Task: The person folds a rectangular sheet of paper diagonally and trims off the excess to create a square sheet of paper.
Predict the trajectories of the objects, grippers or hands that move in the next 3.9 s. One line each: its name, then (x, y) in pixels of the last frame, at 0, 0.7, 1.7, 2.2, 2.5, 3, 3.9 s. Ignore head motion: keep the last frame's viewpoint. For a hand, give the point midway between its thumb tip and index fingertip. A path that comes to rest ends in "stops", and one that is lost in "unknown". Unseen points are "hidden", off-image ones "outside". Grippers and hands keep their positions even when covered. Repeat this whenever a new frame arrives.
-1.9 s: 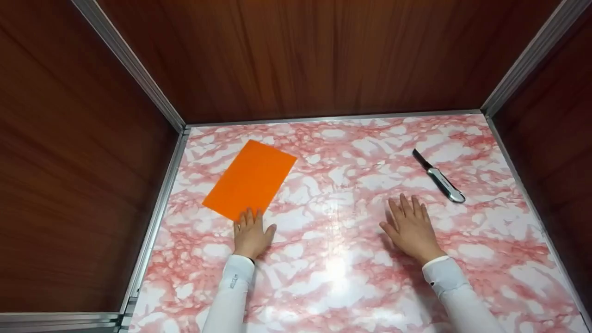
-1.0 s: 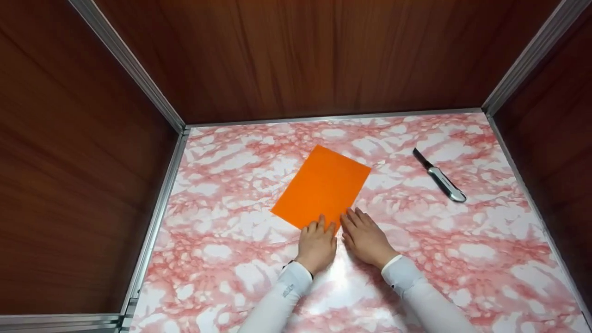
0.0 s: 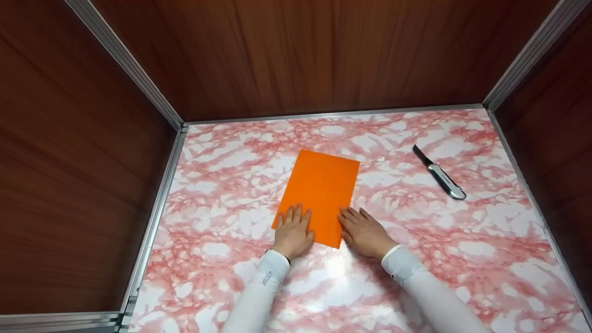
orange sheet of paper: (317, 197) (333, 200) (331, 213) stops
left hand: (317, 217) (341, 226) unknown
right hand: (345, 222) (346, 225) (365, 234) (364, 234) unknown

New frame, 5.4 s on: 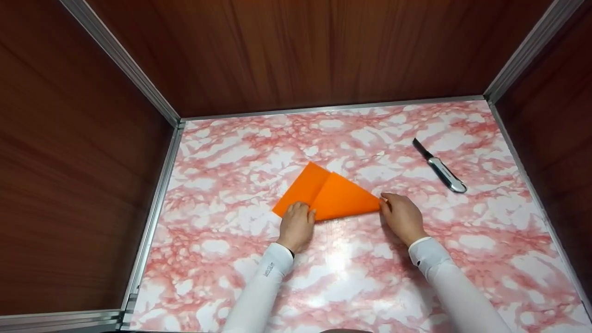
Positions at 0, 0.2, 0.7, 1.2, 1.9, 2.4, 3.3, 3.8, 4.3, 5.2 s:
left hand: (318, 208) (316, 209) (331, 206) (333, 214) (338, 210) stops

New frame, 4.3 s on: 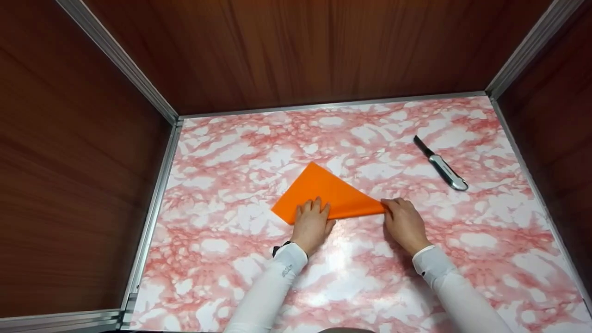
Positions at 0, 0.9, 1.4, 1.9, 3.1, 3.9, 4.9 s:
right hand: (386, 202) (388, 204) (392, 204) (392, 205) (392, 206) (392, 203) (343, 220)

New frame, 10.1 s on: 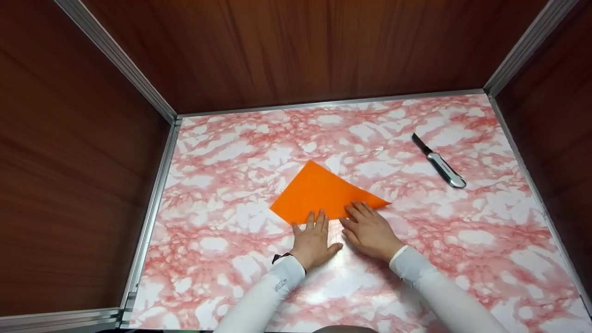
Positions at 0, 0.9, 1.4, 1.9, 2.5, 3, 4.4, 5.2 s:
right hand: (346, 222) (382, 217) (394, 214) (392, 215) (393, 215) (393, 215) (383, 205) (370, 199)

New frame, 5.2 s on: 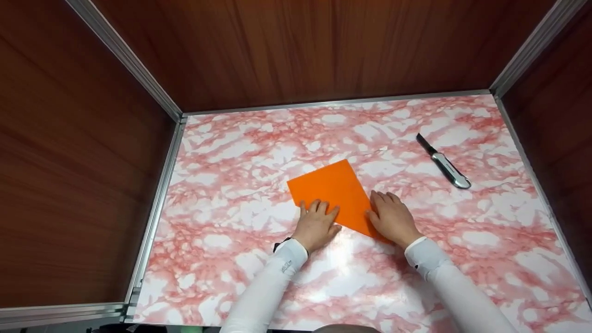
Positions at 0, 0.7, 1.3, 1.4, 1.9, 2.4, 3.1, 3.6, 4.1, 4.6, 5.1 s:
orange sheet of paper: (337, 196) (345, 202) (345, 202) (345, 202) (344, 202) (344, 200) (346, 194) (353, 176) (355, 174) (359, 177) (361, 183)
left hand: (345, 214) (348, 216) (347, 217) (347, 217) (348, 217) (347, 217) (335, 204) (320, 175) (321, 174) (321, 178) (321, 184)
right hand: (374, 198) (377, 187) (374, 183) (373, 183) (370, 184) (369, 180) (368, 183) (382, 170) (389, 168) (390, 169) (393, 174)

